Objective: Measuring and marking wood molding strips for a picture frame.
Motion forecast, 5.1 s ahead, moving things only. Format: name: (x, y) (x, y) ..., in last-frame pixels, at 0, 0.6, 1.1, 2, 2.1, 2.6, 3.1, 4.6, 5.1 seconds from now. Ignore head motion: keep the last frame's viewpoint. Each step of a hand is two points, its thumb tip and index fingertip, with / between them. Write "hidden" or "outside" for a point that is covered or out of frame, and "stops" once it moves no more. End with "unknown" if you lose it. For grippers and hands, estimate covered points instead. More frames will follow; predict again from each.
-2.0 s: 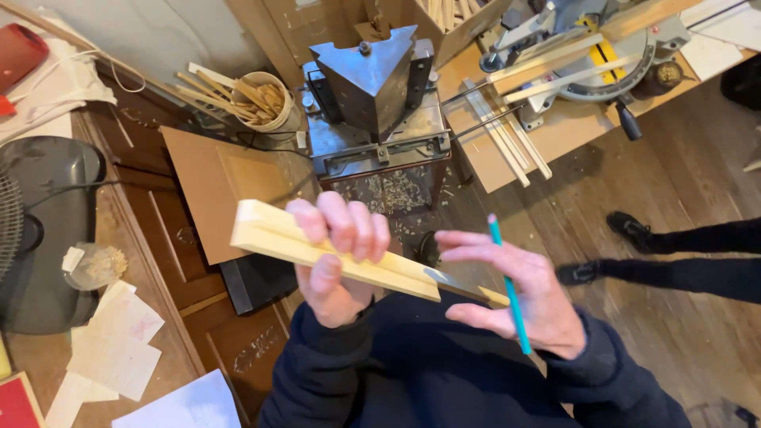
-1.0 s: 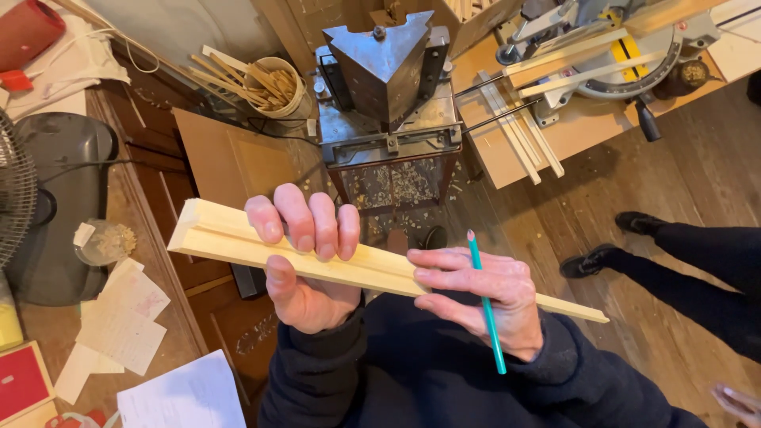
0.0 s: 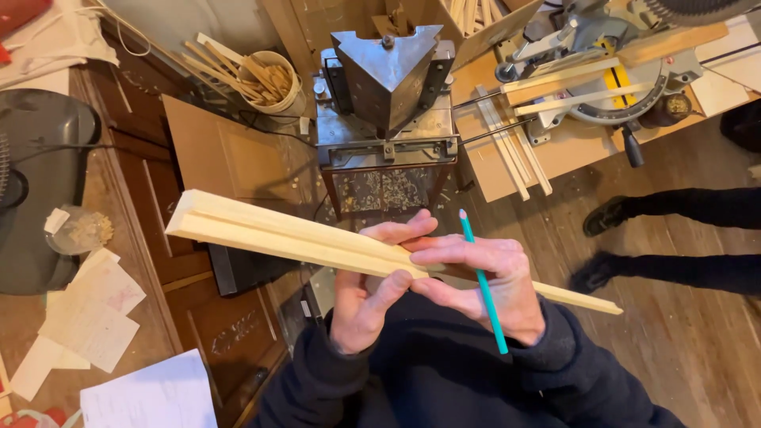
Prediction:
teal pencil: (483, 282) (492, 308) (491, 301) (577, 337) (531, 306) (467, 269) (513, 257) (499, 185) (523, 214)
short mitered wood molding: (297, 244) (271, 230) (275, 231) (274, 227) (285, 229) (371, 227) (453, 216) (462, 122) (462, 122)
long wood molding strip: (402, 254) (414, 241) (408, 239) (420, 238) (417, 237) (465, 269) (468, 257) (445, 184) (477, 212)
left hand: (411, 272)/(409, 222) (380, 250)/(379, 206) (391, 254)/(387, 209) (393, 250)/(389, 207) (403, 250)/(398, 211) (425, 256)/(429, 237) (436, 245)/(445, 242) (367, 189)/(378, 186) (370, 167)/(359, 154)
right hand: (420, 289)/(419, 255) (452, 276)/(465, 265) (447, 277)/(454, 263) (531, 290)/(517, 280) (479, 289)/(475, 271) (440, 269)/(445, 252) (484, 254)/(488, 244) (480, 189)/(475, 180) (506, 215)/(501, 201)

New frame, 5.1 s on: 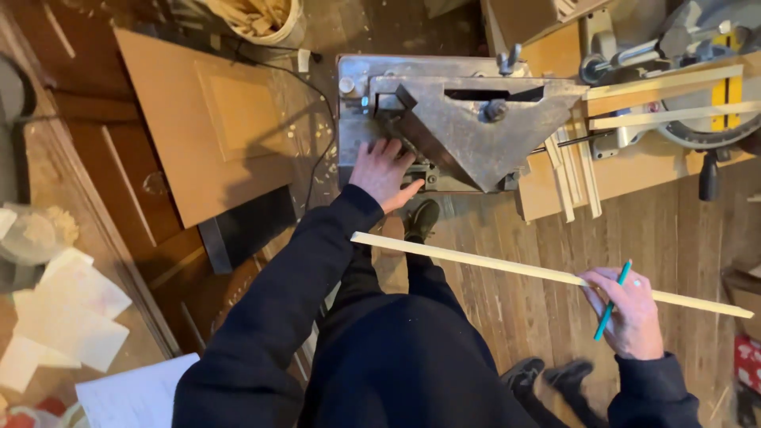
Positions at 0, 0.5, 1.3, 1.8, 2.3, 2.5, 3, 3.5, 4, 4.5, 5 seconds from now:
teal pencil: (612, 301) (621, 270) (541, 196) (520, 220) (506, 212) (505, 207) (511, 189) (499, 223) (518, 185) (521, 183) (680, 168)
long wood molding strip: (549, 275) (571, 247) (421, 164) (406, 168) (411, 168) (410, 171) (411, 171) (407, 174) (477, 171) (465, 178) (320, 166)
left hand: (417, 183)/(404, 159) (371, 185)/(384, 155) (393, 182)/(395, 157) (380, 178)/(388, 158) (390, 179)/(392, 161) (388, 181)/(392, 164) (388, 183)/(392, 164) (386, 183)/(388, 167) (389, 181)/(391, 164) (381, 182)/(382, 169) (377, 189)/(376, 174)
right hand: (585, 289)/(587, 275) (595, 258)/(598, 246) (530, 181)/(525, 169) (527, 197)/(527, 176) (507, 190)/(512, 172) (505, 195)/(506, 180) (494, 188)/(498, 173) (503, 197)/(506, 185) (494, 184)/(500, 171) (508, 187)/(507, 177) (664, 165)/(661, 157)

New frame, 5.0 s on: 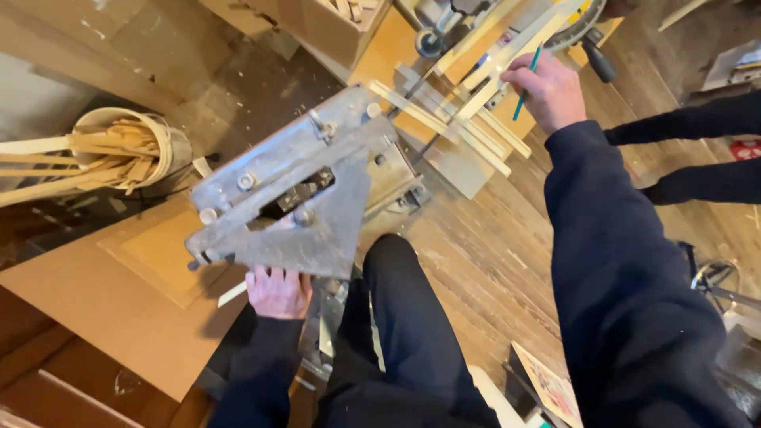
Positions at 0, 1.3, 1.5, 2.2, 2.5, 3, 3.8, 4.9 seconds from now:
teal pencil: (527, 82) hidden hidden (427, 172) (424, 168) (426, 178) (424, 174) hidden
long wood molding strip: (238, 290) (243, 294) (242, 295) (313, 241) (312, 244) stops
wood molding offcut: (514, 69) (499, 46) stops
right hand: (514, 87)/(505, 83) (399, 160)/(402, 151) (400, 157)/(402, 150) (416, 149)/(409, 161) (417, 148)/(411, 158) (408, 157)/(405, 148) (414, 152)/(410, 158) (409, 154)/(400, 153)

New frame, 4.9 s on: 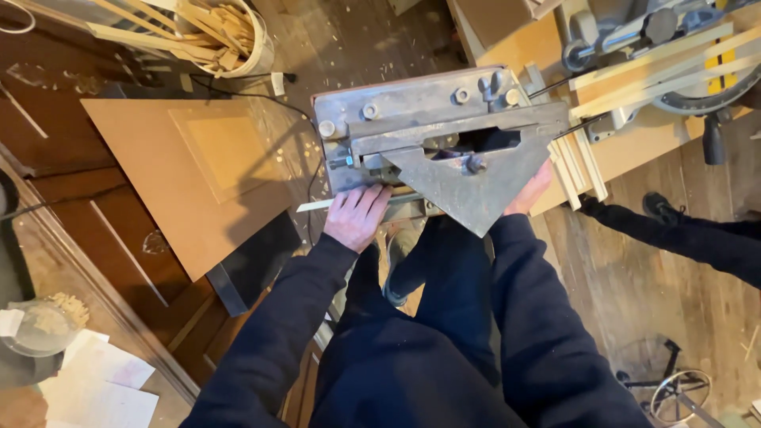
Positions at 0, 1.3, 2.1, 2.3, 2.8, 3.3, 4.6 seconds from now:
teal pencil: hidden hidden hidden (529, 175) (529, 171) (528, 172) (670, 394)
long wood molding strip: (398, 191) (400, 190) (400, 188) (401, 191) (400, 188) (391, 193) (534, 395)
left hand: (382, 206)/(387, 185) (378, 209)/(389, 184) (378, 206)/(387, 185) (375, 210)/(388, 184) (383, 206)/(387, 185) (382, 205)/(383, 186) (555, 418)/(598, 399)
right hand: (532, 149)/(521, 144) (525, 149)/(520, 144) (528, 151)/(519, 147) (534, 148)/(520, 154) (532, 151)/(522, 156) (536, 150)/(521, 152) (614, 387)/(635, 382)

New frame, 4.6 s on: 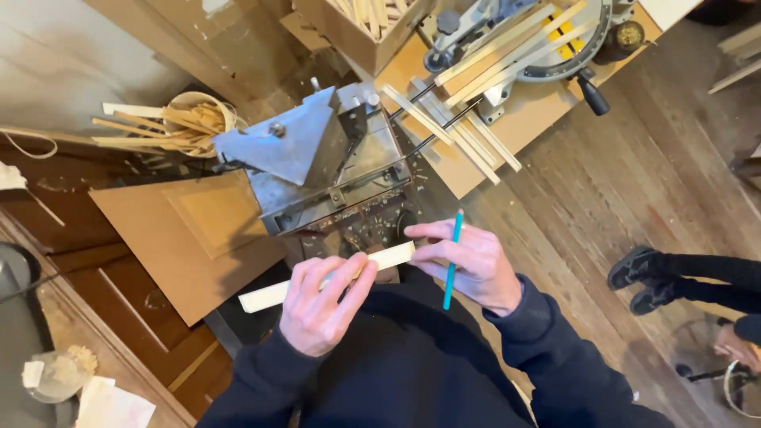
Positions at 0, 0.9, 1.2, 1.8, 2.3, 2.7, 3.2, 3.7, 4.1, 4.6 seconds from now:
teal pencil: (453, 260) (479, 173) (433, 136) (487, 199) (398, 224) (358, 143) (365, 117) (353, 122) (342, 138) (370, 131)
short mitered wood molding: (417, 114) (417, 114) (421, 105) (429, 209) (338, 219) (284, 121) (308, 61) (282, 64) (238, 70) (263, 79)
long wood molding strip: (329, 277) (379, 270) (364, 285) (382, 234) (318, 163) (273, 119) (304, 72) (277, 72) (232, 79) (253, 87)
left hand: (358, 296)/(370, 266) (390, 273)/(385, 254) (368, 301)/(359, 285) (370, 209)/(387, 181) (327, 192)/(339, 152) (266, 123)/(260, 64) (298, 110)/(298, 55) (278, 99)/(290, 57) (254, 107)/(266, 60) (287, 118)/(289, 70)
right hand: (417, 269)/(414, 254) (454, 168)/(458, 164) (423, 127)/(437, 114) (458, 189)/(452, 164) (357, 228)/(340, 199) (307, 147)/(311, 106) (318, 126)/(324, 97) (300, 124)/(303, 89) (284, 131)/(281, 92) (309, 134)/(318, 98)

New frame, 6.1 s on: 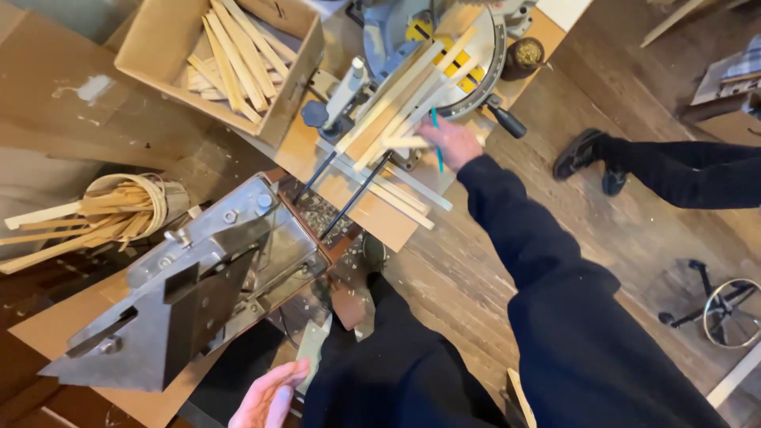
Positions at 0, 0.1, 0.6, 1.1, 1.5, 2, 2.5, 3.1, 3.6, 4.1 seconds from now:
teal pencil: (438, 140) (442, 122) (441, 95) (442, 104) (446, 105) (429, 113) (432, 108) (406, 123) (420, 212) (342, 408)
short mitered wood molding: (428, 141) (432, 127) (432, 102) (434, 111) (434, 112) (420, 119) (419, 116) (395, 131) (387, 219) (319, 391)
long wood molding strip: (428, 145) (432, 129) (433, 105) (434, 114) (435, 116) (420, 123) (420, 119) (395, 135) (388, 223) (314, 394)
wood molding offcut: (426, 105) (426, 105) (426, 105) (442, 94) (436, 108) (403, 126) (414, 109) stops
pale wood molding strip: (416, 95) (416, 95) (416, 95) (416, 95) (416, 95) (416, 95) (416, 95) (410, 101) (354, 206) (271, 419)
left hand: (287, 387)/(292, 366) (288, 387)/(293, 365) (310, 361)/(313, 340) (318, 358)/(320, 336) (318, 362)/(321, 341) (322, 357)/(324, 335) (319, 364)/(319, 343) (317, 367)/(318, 345) (325, 355)/(308, 310) outside/(238, 392)
right hand: (434, 144)/(421, 135) (435, 126)/(421, 120) (434, 101)/(423, 95) (440, 105)/(430, 100) (441, 112)/(433, 108) (427, 117)/(410, 113) (427, 112)/(417, 108) (402, 124)/(391, 126) (397, 229)/(374, 210) outside/(292, 403)

